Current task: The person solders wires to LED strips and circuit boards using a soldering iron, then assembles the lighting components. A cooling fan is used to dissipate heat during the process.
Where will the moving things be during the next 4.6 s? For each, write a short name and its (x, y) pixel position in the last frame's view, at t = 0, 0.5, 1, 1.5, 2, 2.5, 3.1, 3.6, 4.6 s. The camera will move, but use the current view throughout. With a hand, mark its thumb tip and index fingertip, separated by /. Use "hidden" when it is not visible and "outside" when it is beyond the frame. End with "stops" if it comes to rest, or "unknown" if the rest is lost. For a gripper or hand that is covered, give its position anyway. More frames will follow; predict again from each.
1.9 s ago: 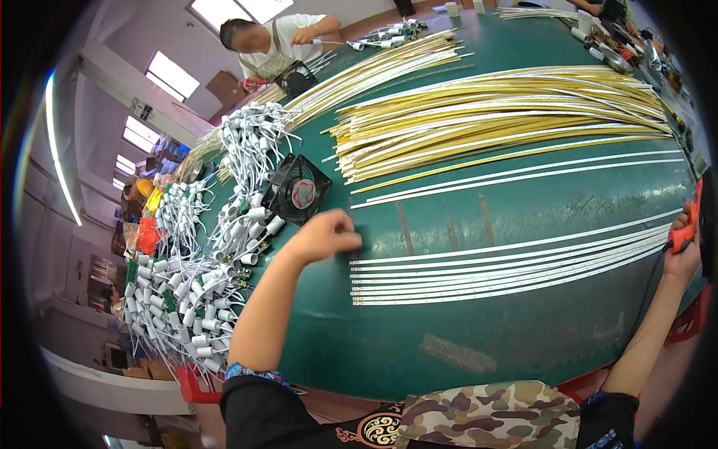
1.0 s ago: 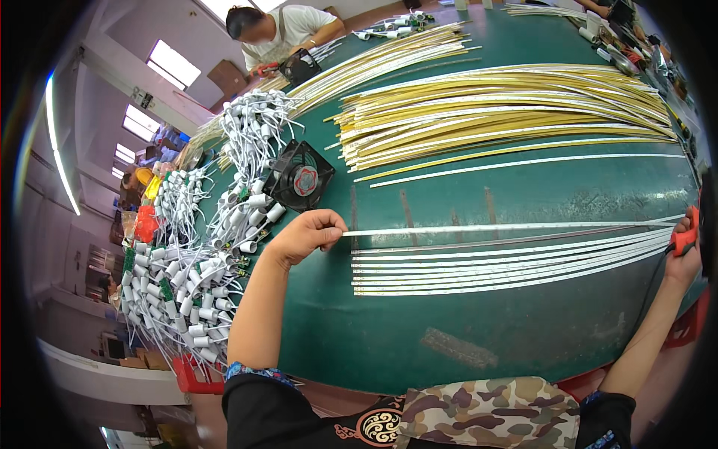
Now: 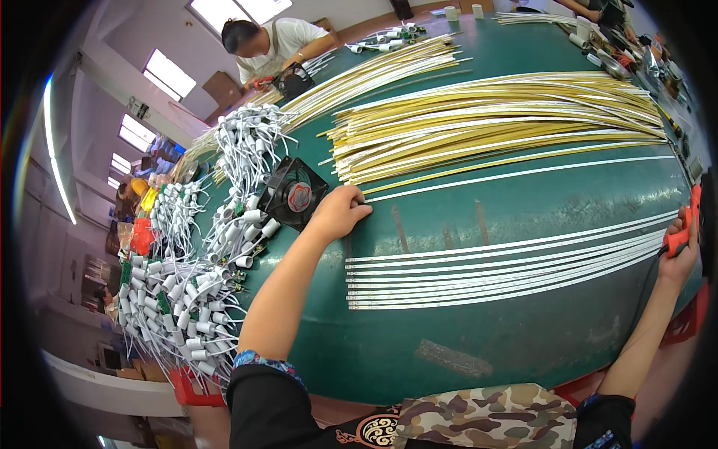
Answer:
long white LED strip: (522, 172) (527, 175) (515, 189) (515, 224) stops
long white LED strip: hidden hidden hidden hidden hidden hidden (514, 155) (517, 225) (516, 224)
left hand: (368, 212)/(360, 207) (372, 210)/(366, 207) (344, 236)/(342, 240) (349, 251)/(347, 252) (351, 252)/(345, 246) (355, 241)/(346, 233) (350, 196)/(352, 193) (351, 245)/(350, 245) (355, 260)/(337, 244)

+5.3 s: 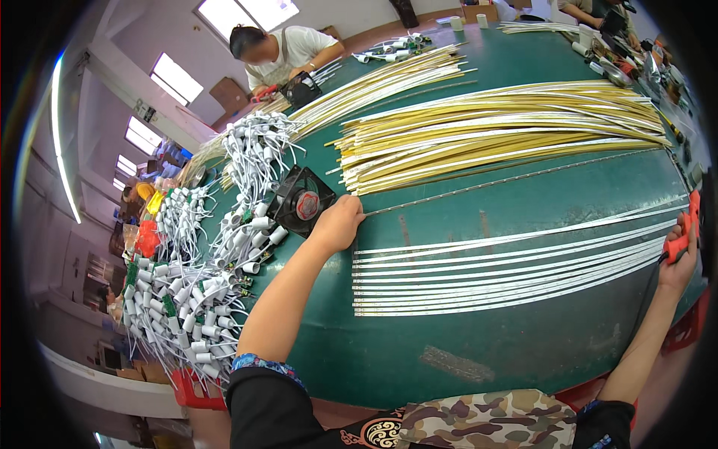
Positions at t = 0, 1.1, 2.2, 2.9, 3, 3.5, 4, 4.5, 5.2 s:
red soldering gun: (685, 231) (690, 224) (688, 213) (588, 211) (578, 208) (576, 204) (586, 202) (592, 201) (600, 200)
long white LED strip: (517, 177) (520, 226) (511, 230) stops
long white LED strip: hidden hidden (519, 170) (513, 208) (513, 222) (507, 221) (511, 224) stops
left hand: (361, 217)/(358, 214) (362, 251)/(348, 241) (374, 204)/(371, 200) (365, 238)/(363, 237) (365, 241)/(363, 239) (365, 242)/(350, 233) (372, 195)/(366, 188) (363, 194)/(362, 190) (355, 200)/(357, 196)
right hand: (690, 226)/(687, 211) (689, 224)/(683, 212) (685, 218)/(678, 207) (588, 245)/(571, 225) (579, 244)/(561, 224) (575, 233)/(561, 217) (585, 229)/(571, 215) unknown

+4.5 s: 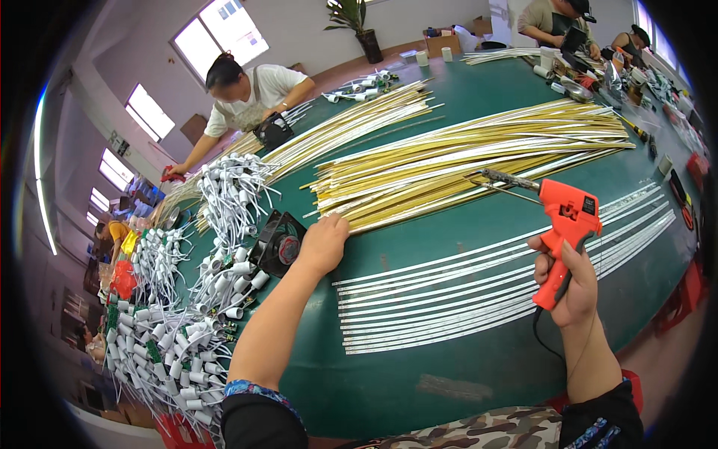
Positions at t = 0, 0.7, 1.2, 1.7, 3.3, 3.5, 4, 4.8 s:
red soldering gun: (564, 219) (572, 217) (579, 217) (593, 208) (583, 213) stops
long white LED strip: hidden (494, 193) (493, 206) (492, 228) (483, 247) stops
long white LED strip: hidden hidden hidden hidden (483, 219) (483, 218) (485, 231) (482, 244)
left hand: (343, 235)/(341, 231) (336, 241)/(337, 237) (331, 259)/(328, 257) (333, 270)/(334, 270) (333, 263)/(329, 260) (332, 263)/(331, 262) (338, 275)/(337, 274) (336, 271)/(335, 273)

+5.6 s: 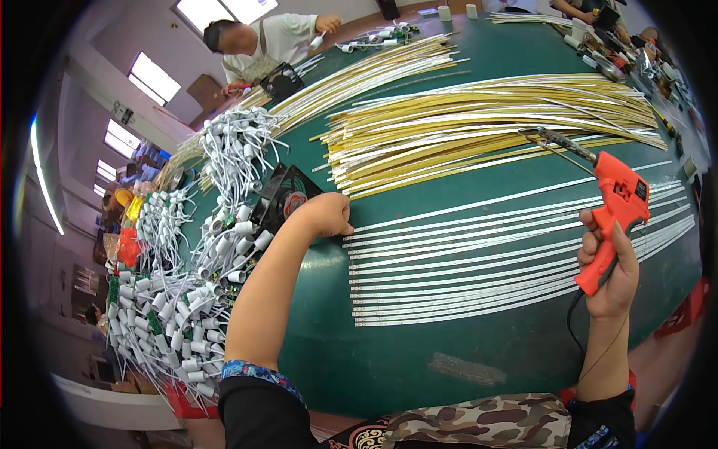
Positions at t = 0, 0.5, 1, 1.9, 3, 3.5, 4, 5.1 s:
red soldering gun: (619, 195) (620, 195) (620, 195) (619, 195) (615, 197) (599, 199) (573, 212) (580, 214)
long white LED strip: hidden (508, 158) (505, 180) stops
left hand: (348, 233)/(338, 224) (358, 198)/(360, 195) (347, 218)/(352, 218) (351, 225)/(338, 222) (338, 233)/(332, 234) (265, 311)/(262, 312) (265, 317)/(261, 316) (242, 276)/(239, 255)

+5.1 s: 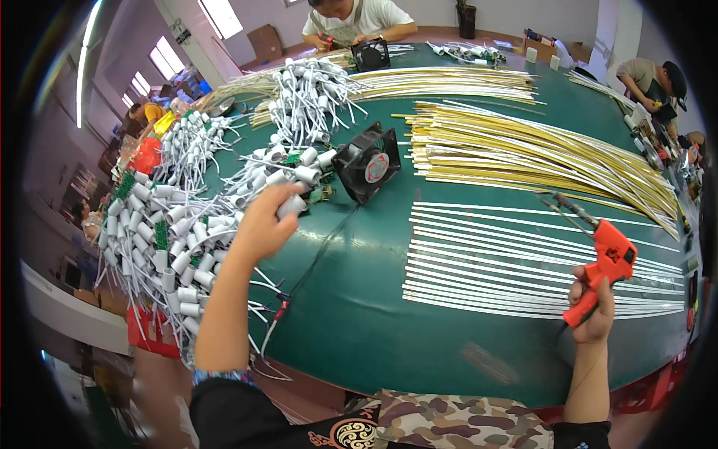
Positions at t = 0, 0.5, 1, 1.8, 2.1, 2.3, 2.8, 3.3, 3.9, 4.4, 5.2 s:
red soldering gun: (611, 255) (532, 252) (477, 253) (491, 238) (491, 243) (499, 242) (523, 227) (582, 225) (512, 316) (485, 332) (491, 334)
white end cap with circuit board and wires: (291, 207) (369, 291) (416, 318) (422, 292) (435, 310) (437, 317) (437, 319) (302, 252) (378, 295) (385, 296) (387, 294)
left hand: (295, 216)/(299, 193) (383, 285)/(384, 272) (429, 298)/(435, 283) (438, 283)/(430, 265) (450, 295)/(443, 276) (445, 298)/(441, 282) (455, 286)/(461, 280) (326, 234)/(324, 227) (393, 298)/(388, 297) stops
right hand: (600, 278)/(590, 266) (497, 305)/(498, 275) (450, 297)/(462, 255) (455, 279)/(466, 262) (456, 281)/(465, 256) (462, 280)/(473, 255) (485, 264)/(490, 244) (536, 270)/(545, 232) (499, 352)/(499, 314) (476, 363)/(476, 339) (479, 364)/(485, 329)

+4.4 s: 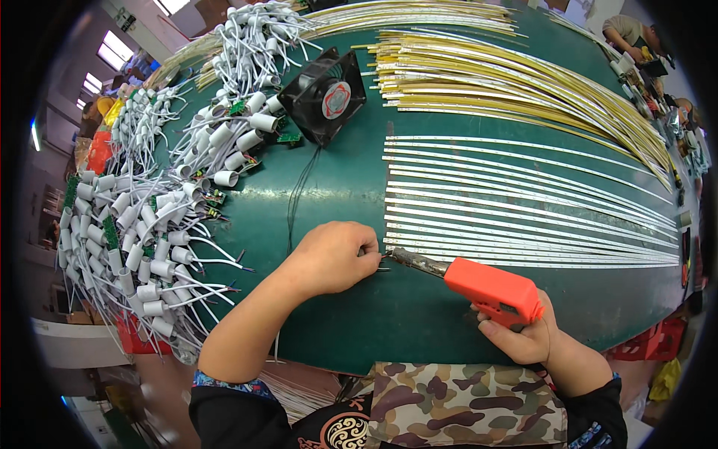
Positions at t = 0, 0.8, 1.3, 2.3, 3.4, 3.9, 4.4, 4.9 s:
red soldering gun: (491, 290) (500, 293) (501, 290) (491, 287) (503, 287) (505, 285) (506, 283) (492, 290)
white end cap with circuit board and wires: (363, 254) (366, 251) (362, 252) (362, 251) (363, 248) (350, 259) hidden hidden
left hand: (375, 257)/(367, 256) (374, 256)/(366, 255) (371, 258)/(366, 259) (376, 256)/(366, 254) (374, 254)/(365, 253) (365, 271)/(369, 253) (371, 263)/(377, 256) (369, 263)/(379, 256)
right hand: (484, 327)/(481, 299) (488, 329)/(492, 287) (492, 327)/(497, 281) (484, 324)/(485, 286) (494, 325)/(496, 284) (499, 323)/(500, 282) (498, 322)/(498, 283) (486, 329)/(486, 288)

